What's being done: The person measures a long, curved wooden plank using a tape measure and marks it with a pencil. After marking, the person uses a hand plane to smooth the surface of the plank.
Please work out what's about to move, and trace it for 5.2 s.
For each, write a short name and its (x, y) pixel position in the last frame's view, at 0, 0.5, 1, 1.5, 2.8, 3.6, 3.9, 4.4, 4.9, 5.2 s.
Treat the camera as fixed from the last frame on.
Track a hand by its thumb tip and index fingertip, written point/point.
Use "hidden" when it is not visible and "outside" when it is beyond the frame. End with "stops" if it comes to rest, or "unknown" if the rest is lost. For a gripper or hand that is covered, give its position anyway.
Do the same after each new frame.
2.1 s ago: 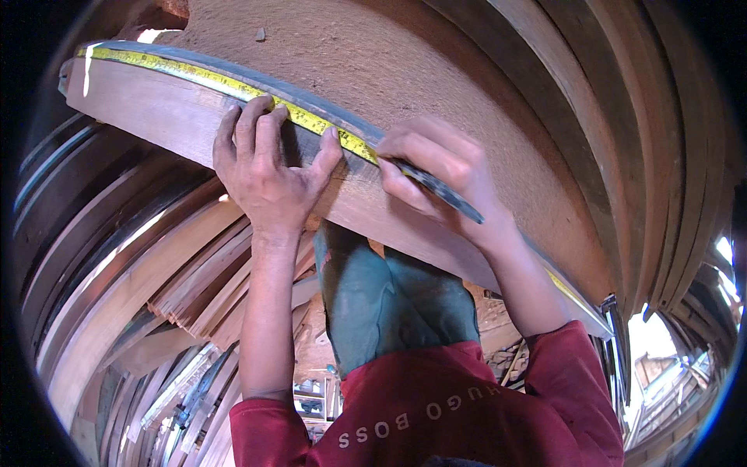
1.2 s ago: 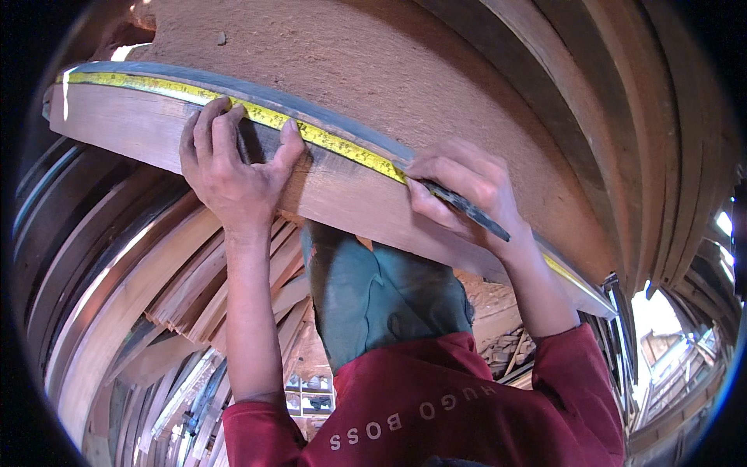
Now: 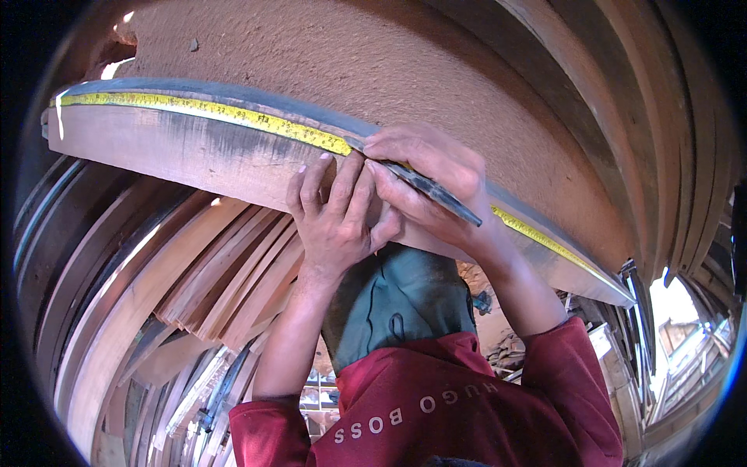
dark mottled pencil: (418, 182) (417, 180) (451, 200) (491, 220) (513, 218) (505, 217) (542, 241) (544, 245) (577, 263) (563, 252)
left hand: (402, 212)/(363, 164) (403, 210)/(367, 166) (394, 204)/(374, 161) (388, 199)/(369, 159) (481, 241)/(463, 209) (478, 243)/(462, 207) (481, 240)/(472, 204) (476, 237)/(471, 201) (496, 258)/(493, 222) (514, 258)/(514, 226)
right hand: (381, 175)/(377, 154) (383, 177)/(379, 154) (422, 188)/(422, 175) (465, 208)/(469, 197) (489, 218)/(490, 200) (482, 214)/(483, 199) (520, 234)/(525, 225) (526, 238)/(530, 229) (560, 252)/(567, 247) (546, 246)/(551, 238)

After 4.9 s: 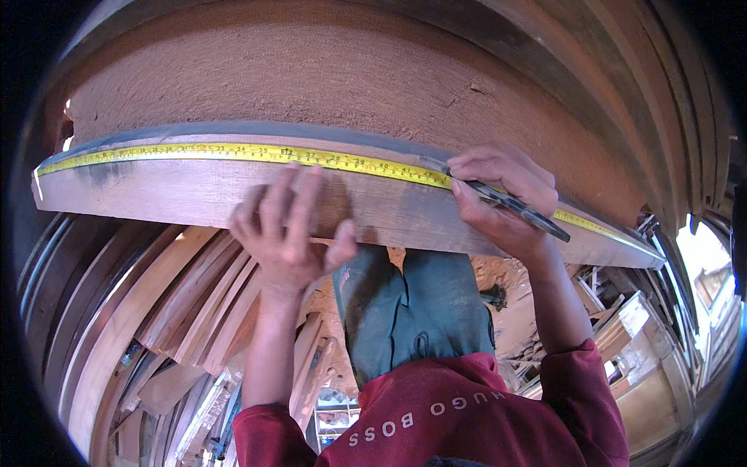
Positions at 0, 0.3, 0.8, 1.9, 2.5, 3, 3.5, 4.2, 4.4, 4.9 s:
dark mottled pencil: (497, 197) (451, 182) (412, 170) (486, 198) (548, 216) (504, 196) (492, 193) (535, 214) (555, 220) (584, 227)
left hand: (351, 223)/(317, 172) (403, 220)/(373, 172) (399, 216)/(365, 176) (392, 211)/(369, 168) (457, 238)/(445, 194) (464, 231)/(444, 193) (465, 229)/(444, 192) (456, 223)/(450, 184) (456, 221)/(449, 184) (484, 234)/(478, 195)
right hand: (455, 186)/(462, 173) (407, 180)/(403, 161) (372, 175)/(365, 155) (453, 194)/(453, 181) (518, 209)/(523, 197) (479, 197)/(475, 181) (470, 202)/(466, 179) (515, 211)/(519, 199) (535, 214)/(538, 205) (564, 221)/(569, 212)

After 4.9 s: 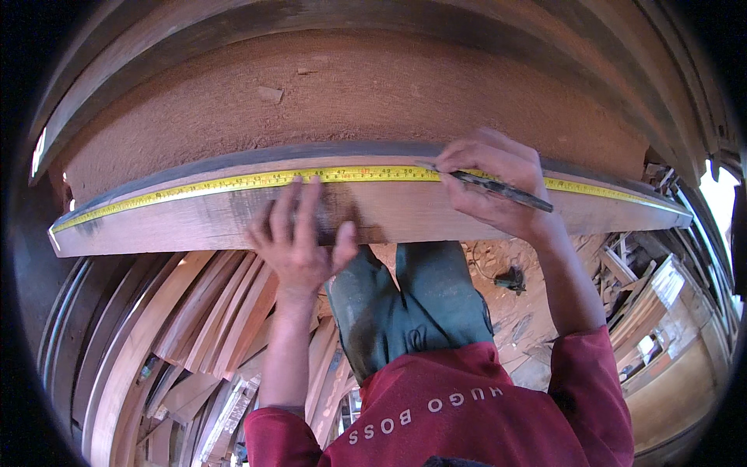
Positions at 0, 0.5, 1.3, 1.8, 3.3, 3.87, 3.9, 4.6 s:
dark mottled pencil: (487, 184) (447, 181) (528, 184) (575, 199) (531, 187) (534, 182) (531, 181) (547, 184)
left hand: (350, 221)/(317, 181) (408, 213)/(384, 173) (398, 210)/(380, 175) (402, 211)/(382, 175) (483, 207)/(467, 176) stops
right hand: (448, 182)/(450, 168) (419, 186)/(417, 171) (495, 185)/(497, 172) (544, 191)/(550, 181) (515, 193)/(512, 175) (525, 192)/(523, 174) (521, 191)/(518, 172) (531, 196)/(528, 177)

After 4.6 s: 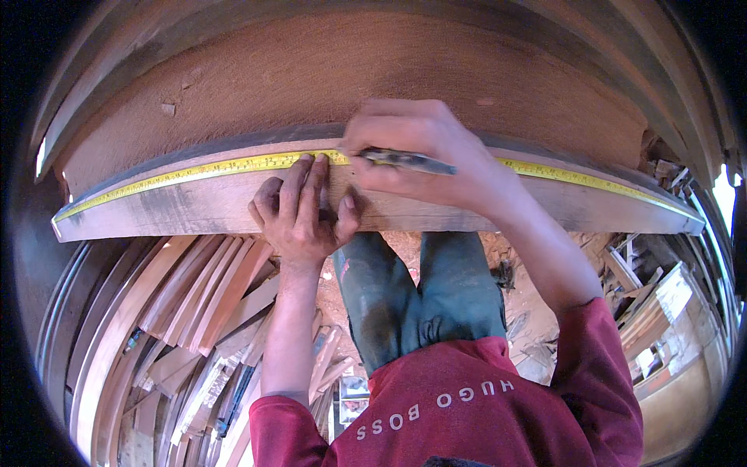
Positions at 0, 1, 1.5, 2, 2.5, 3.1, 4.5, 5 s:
dark mottled pencil: (397, 159) (505, 169) (548, 182) (528, 181) (633, 201) (585, 184) (651, 207) (637, 198)
left hand: (347, 193)/(320, 160) (440, 203)/(418, 160) (435, 201)/(414, 160) (433, 198)/(415, 160) (431, 195)/(417, 156) (518, 203)/(515, 167) (506, 201)/(503, 164) (576, 218)/(577, 184)
right hand: (361, 177)/(361, 152) (474, 173)/(469, 155) (521, 182)/(522, 168) (506, 186)/(506, 168) (607, 191)/(615, 183) (567, 188)/(569, 172) (637, 202)/(641, 196) (624, 195)/(630, 189)

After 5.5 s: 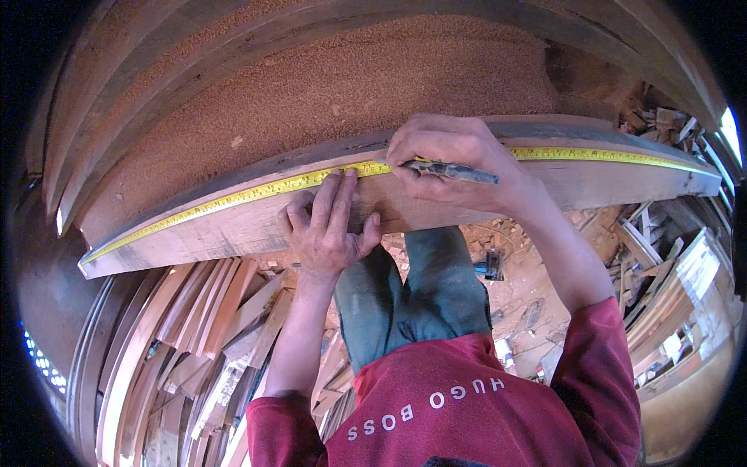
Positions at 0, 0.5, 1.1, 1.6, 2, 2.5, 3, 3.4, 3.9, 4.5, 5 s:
dark mottled pencil: (440, 168) (528, 169) (546, 172) (619, 199) (620, 187) (548, 147) (534, 143) (580, 149) (562, 155) (661, 166) (629, 167)
left hand: (373, 210)/(351, 173) (370, 209)/(349, 172) (368, 209)/(348, 173) (368, 218)/(347, 182) (489, 219)/(484, 180) (502, 187)/(477, 151) (506, 186)/(481, 152) (500, 185)/(478, 151) (496, 185)/(476, 153) (497, 189)/(474, 154) (573, 193)/(564, 158)
right hand: (408, 187)/(403, 160) (494, 174)/(495, 158) (510, 172)/(514, 156) (593, 183)/(597, 171) (591, 177)/(600, 163) (526, 158)/(524, 140) (512, 162)/(505, 144) (564, 162)/(560, 148) (550, 171)/(547, 153) (643, 160)/(646, 155) (611, 165)/(616, 159)

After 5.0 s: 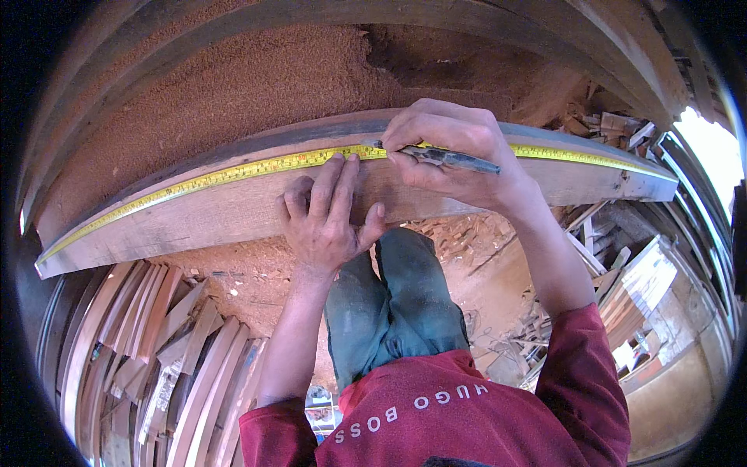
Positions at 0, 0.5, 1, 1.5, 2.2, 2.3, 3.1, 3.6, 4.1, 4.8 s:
dark mottled pencil: (434, 155) (452, 158) (471, 155) (626, 178) (564, 153) (557, 148) (611, 166) (633, 174) (640, 179) (617, 165)
left hand: (379, 201)/(354, 160) (381, 195)/(354, 155) (377, 193)/(354, 154) (375, 193)/(351, 153) (509, 181)/(492, 149) (510, 181)/(493, 150) (506, 184)/(486, 153) (500, 185)/(482, 151) (553, 202)/(548, 171) (576, 182)/(572, 161)
right hand: (399, 158)/(401, 147) (422, 161)/(421, 148) (439, 161)/(436, 146) (605, 167)/(608, 160) (543, 154)/(548, 145) (541, 153)/(543, 144) (595, 170)/(595, 159) (621, 173)/(624, 167) (628, 173)/(632, 168) (607, 165)/(610, 161)

